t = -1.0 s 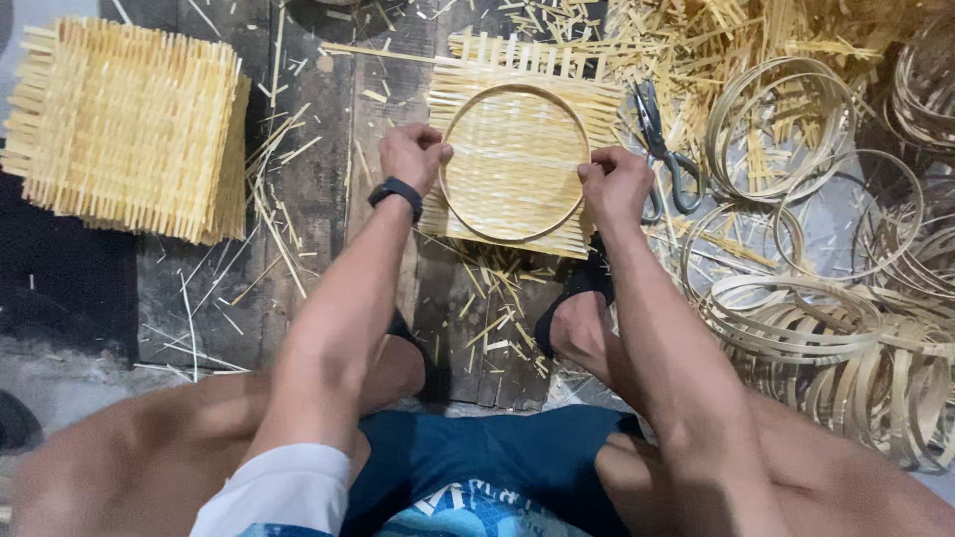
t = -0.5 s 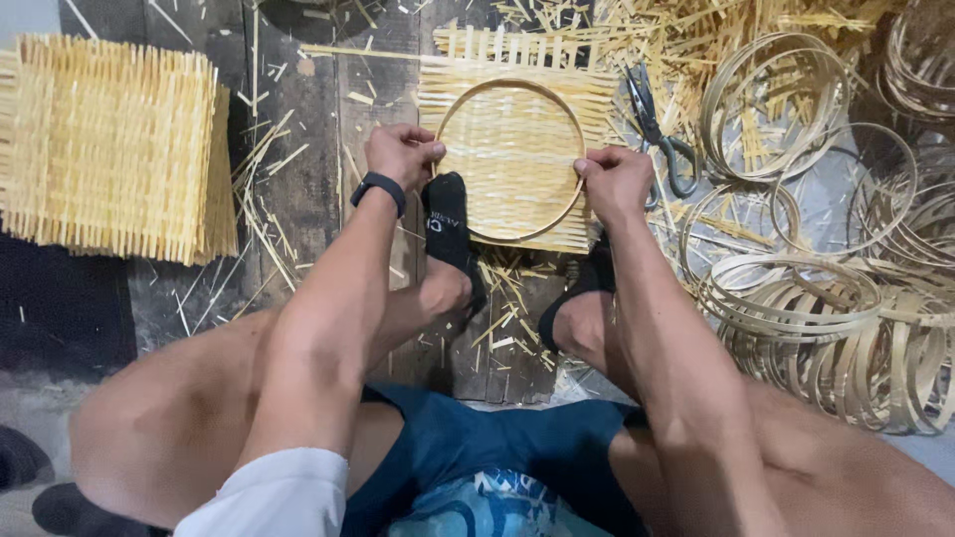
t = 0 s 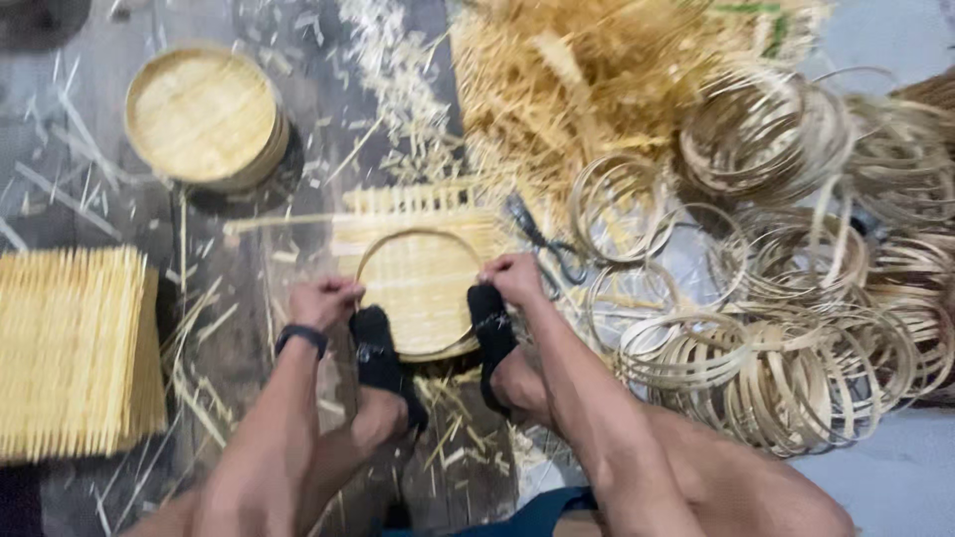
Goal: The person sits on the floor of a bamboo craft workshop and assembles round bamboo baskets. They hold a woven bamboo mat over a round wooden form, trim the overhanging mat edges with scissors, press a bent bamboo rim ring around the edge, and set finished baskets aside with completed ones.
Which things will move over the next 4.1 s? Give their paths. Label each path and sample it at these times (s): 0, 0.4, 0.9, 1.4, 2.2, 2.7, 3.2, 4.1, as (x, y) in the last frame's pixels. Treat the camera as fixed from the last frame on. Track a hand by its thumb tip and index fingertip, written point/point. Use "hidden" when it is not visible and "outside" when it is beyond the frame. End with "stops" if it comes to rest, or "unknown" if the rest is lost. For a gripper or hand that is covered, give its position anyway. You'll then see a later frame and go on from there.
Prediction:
dark metal scissors: (545, 243) (545, 243) (545, 243) (545, 243) (547, 242) (556, 283) (503, 266) (503, 269)
round wooden form: hidden hidden hidden hidden (414, 297) (428, 281) stops
left hand: (369, 278)/(363, 274) (417, 225)/(416, 214) (414, 215)/(418, 209) (427, 210)/(415, 211) (413, 351)/(390, 302) (463, 307)/(450, 259) (465, 298)/(436, 264) (461, 314)/(452, 273)
right hand: (475, 269)/(478, 266) (396, 359)/(390, 302) (420, 261)/(419, 243) (446, 203)/(446, 206) (545, 280)/(564, 254) (543, 310)/(561, 308) (518, 277)/(535, 264) (513, 277)/(531, 263)

